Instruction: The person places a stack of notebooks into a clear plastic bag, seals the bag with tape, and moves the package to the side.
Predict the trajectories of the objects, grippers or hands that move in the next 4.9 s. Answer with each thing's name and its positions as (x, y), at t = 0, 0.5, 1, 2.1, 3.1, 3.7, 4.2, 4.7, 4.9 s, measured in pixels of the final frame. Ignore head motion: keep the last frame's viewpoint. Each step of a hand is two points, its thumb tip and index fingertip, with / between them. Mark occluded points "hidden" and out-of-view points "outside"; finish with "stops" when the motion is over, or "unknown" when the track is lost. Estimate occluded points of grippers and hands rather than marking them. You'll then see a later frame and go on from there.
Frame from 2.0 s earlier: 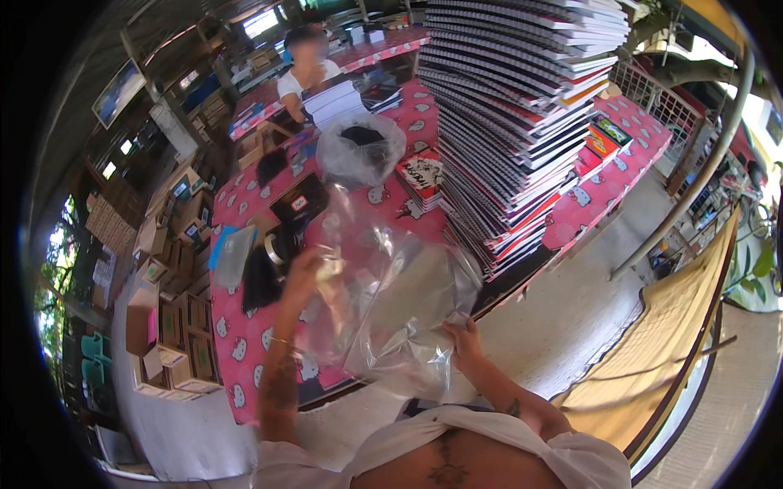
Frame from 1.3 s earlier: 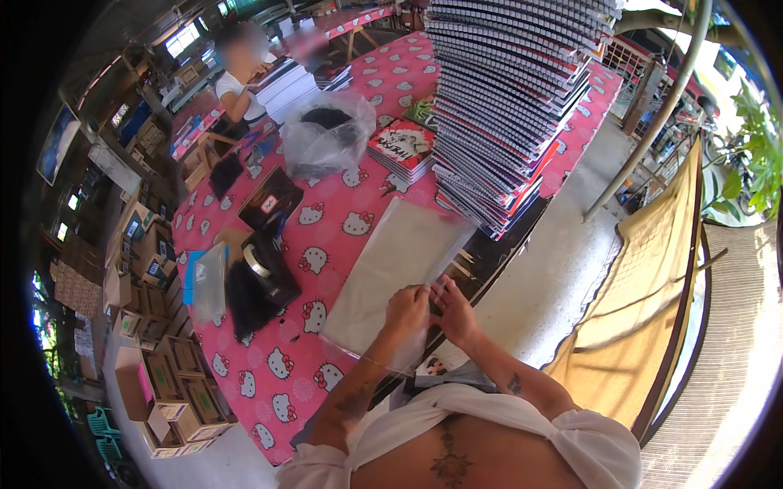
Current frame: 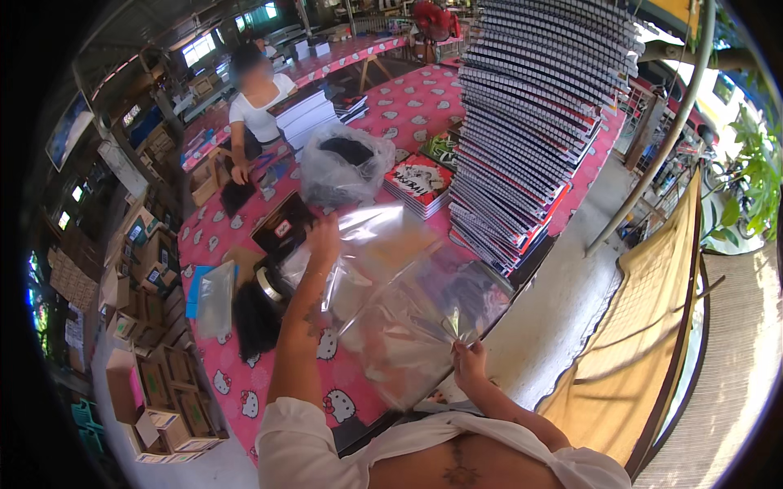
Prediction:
small stack of spiral notebooks: hidden hidden hidden (585, 16) outside outside outside outside outside
purple spiral notebook: hidden hidden hidden hidden outside (531, 35) (562, 58) (586, 47) (584, 51)
left hand: (338, 229)/(332, 216) (400, 283)/(387, 261) (411, 239)/(406, 211) (564, 48)/outside outside (551, 0)/outside (548, 42)/outside (575, 46)/(606, 31) (565, 55)/(597, 33)
right hand: (455, 342)/(460, 337) (457, 348)/(460, 344) (501, 340)/(495, 334) (625, 41)/(608, 15) outside outside outside stops

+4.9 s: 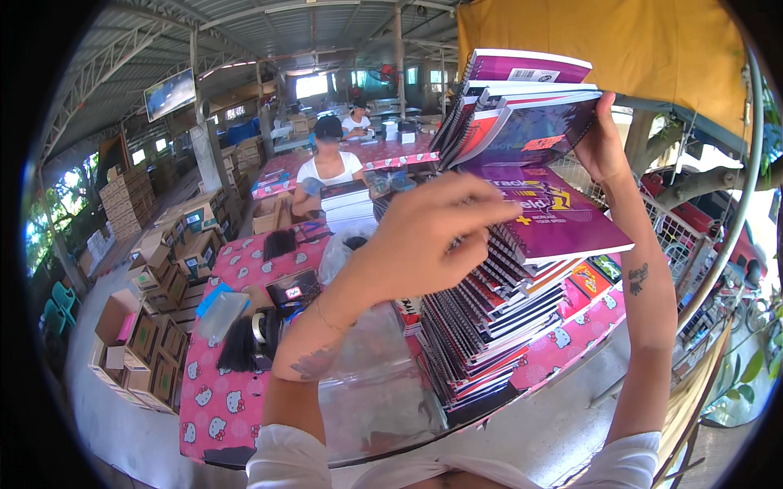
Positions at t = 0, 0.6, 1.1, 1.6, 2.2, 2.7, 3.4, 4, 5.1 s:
clear plastic wrapping bag: (373, 385) (373, 385) (373, 385) (373, 385) (373, 385) (373, 385) (373, 385) (373, 385) (346, 394)
small stack of spiral notebooks: (520, 112) (510, 52) (189, 240) (233, 413) (232, 412) (237, 415) (318, 381) (346, 379) (343, 379)
left hand: (470, 231)/(514, 202) (482, 16)/outside (155, 230)/(150, 192) (241, 431)/(229, 412) (219, 413)/(184, 374) (239, 429)/(222, 395) (298, 379)/(297, 380) (321, 375)/(309, 384) (291, 392)/(291, 387)
right hand: (609, 92)/(559, 86) outside (158, 194)/(206, 125) (245, 424)/(250, 393) (247, 427)/(253, 395) (259, 430)/(255, 396) (347, 378)/(348, 380) (376, 380)/(380, 379) (388, 384)/(389, 381)

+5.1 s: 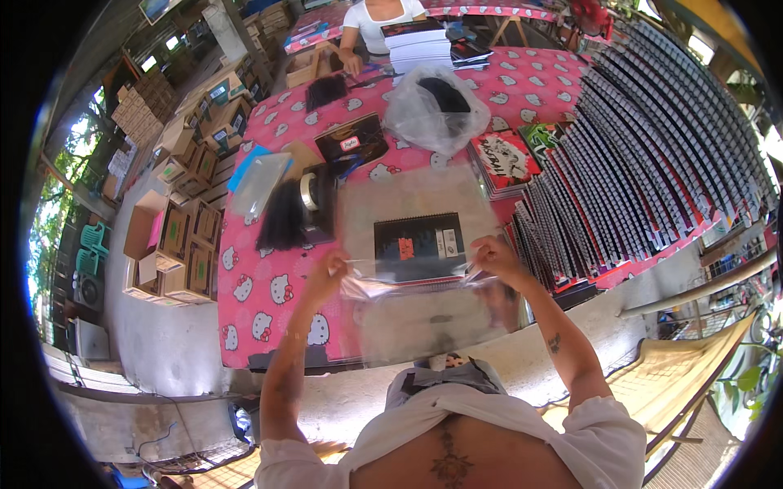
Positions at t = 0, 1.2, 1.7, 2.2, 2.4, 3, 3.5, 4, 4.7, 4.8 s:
clear plastic wrapping bag: (416, 267) (413, 248) (419, 242) (424, 244) (420, 240) (417, 242) (424, 242) (422, 248) stops
left hand: (354, 269)/(354, 261) (330, 228)/(304, 219) (402, 192)/(397, 184) (411, 189)/(410, 178) (416, 206)/(412, 202) (421, 263)/(421, 255) (423, 268)/(423, 250) (426, 270)/(429, 260) (307, 207)/(308, 210) (310, 205)/(312, 208)
right hand: (472, 260)/(472, 256) (399, 306)/(398, 276) (400, 305)/(400, 277) unknown

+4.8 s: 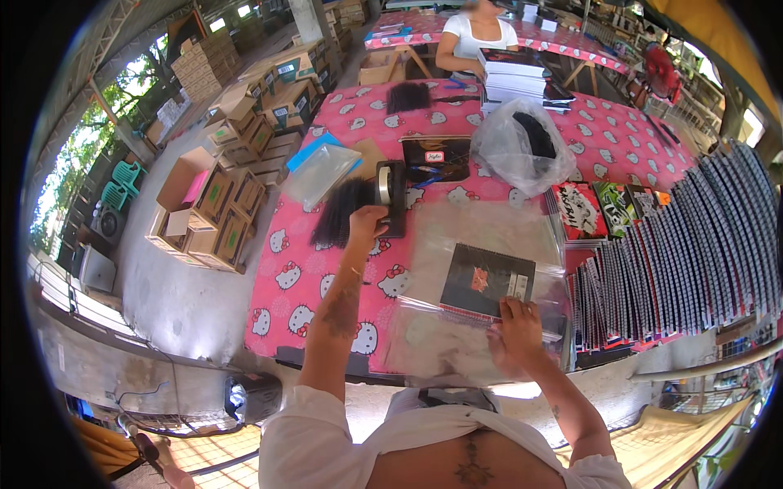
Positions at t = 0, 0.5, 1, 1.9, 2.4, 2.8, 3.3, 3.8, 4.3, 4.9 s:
small stack of spiral notebooks: (487, 282) (487, 284) (488, 285) (488, 283) (488, 283) (487, 298) (481, 302) (483, 298) (488, 296) (488, 293)
left hand: (383, 210)/(384, 213) (403, 249)/(404, 252) (484, 298)/(471, 294) (491, 325)/(497, 305) (466, 289)/(456, 245) (378, 220)/(373, 211) (375, 225)/(371, 230) (453, 248)/(463, 233) (503, 262)/(508, 255) (473, 263)/(478, 238)
right hand: (498, 325)/(505, 302) (493, 332)/(502, 305) (490, 329)/(499, 299) (516, 249)/(513, 246) (511, 293)/(521, 248) (521, 310)/(517, 296) (481, 298)/(484, 280) (475, 291)/(476, 263) (508, 321)/(498, 287) (504, 220)/(490, 210)

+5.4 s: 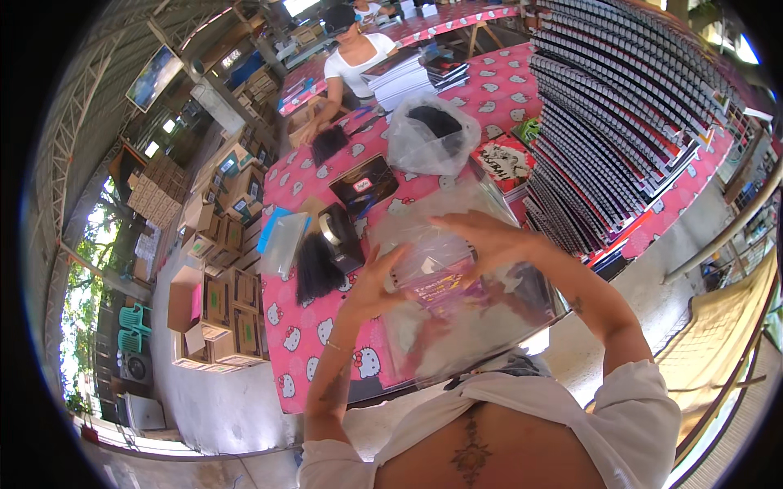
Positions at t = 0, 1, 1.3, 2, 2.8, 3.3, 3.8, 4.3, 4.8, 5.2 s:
clear plastic wrapping bag: (437, 269) (430, 271) (437, 270) (435, 270) (453, 248) (439, 264) (417, 284) (410, 285) (415, 278) (431, 273)
small stack of spiral notebooks: (438, 279) (434, 283) (441, 279) (438, 279) (456, 253) (442, 278) (416, 289) (412, 290) (417, 288) (433, 285)
left hand: (415, 279)/(411, 252) (331, 253)/(324, 252) (338, 260)/(339, 259) (419, 243)/(415, 241) (439, 276)/(413, 250) (388, 266)/(383, 251) (342, 254)/(344, 254) (338, 275)/(339, 277) (378, 267)/(379, 251) (409, 255)/(410, 251)
right hand: (458, 271)/(429, 221) (434, 246)/(433, 233) (441, 242)/(437, 233) (440, 242)/(437, 229) (470, 275)/(439, 274) (461, 239)/(455, 222) (399, 288)/(394, 271) (397, 296)/(387, 274) (397, 294)/(386, 266) (473, 288)/(465, 251)

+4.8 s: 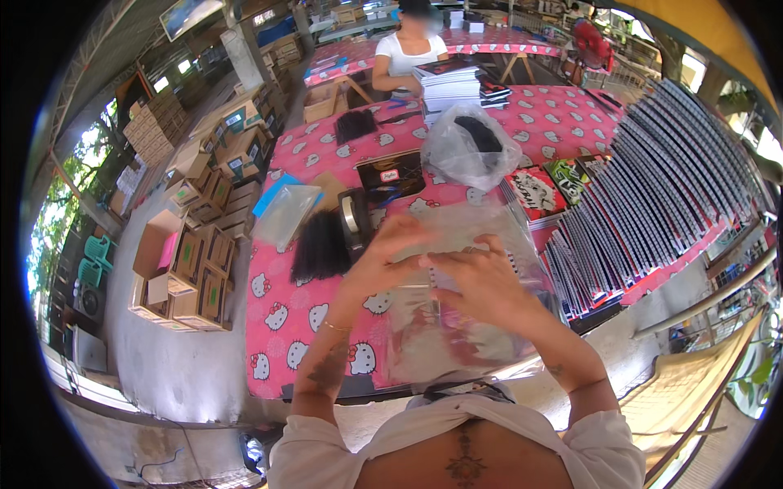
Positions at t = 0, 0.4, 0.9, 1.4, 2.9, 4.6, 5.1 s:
clear plastic wrapping bag: (465, 281) (473, 279) (478, 283) (481, 282) (471, 280) (413, 288) (241, 284)
small stack of spiral notebooks: (465, 291) (472, 291) (478, 293) (483, 291) (472, 291) (416, 293) (241, 284)
left hand: (427, 261)/(432, 246) (459, 257)/(460, 253) (484, 254)/(477, 212) (468, 251)/(469, 231) (420, 214)/(422, 218) (389, 309)/(369, 284) (233, 289)/(230, 308)
right hand: (442, 293)/(438, 263) (506, 303)/(506, 266) (488, 303)/(475, 265) (469, 241)/(465, 194) (482, 263)/(479, 245) (454, 259)/(448, 221) (498, 279)/(498, 264)

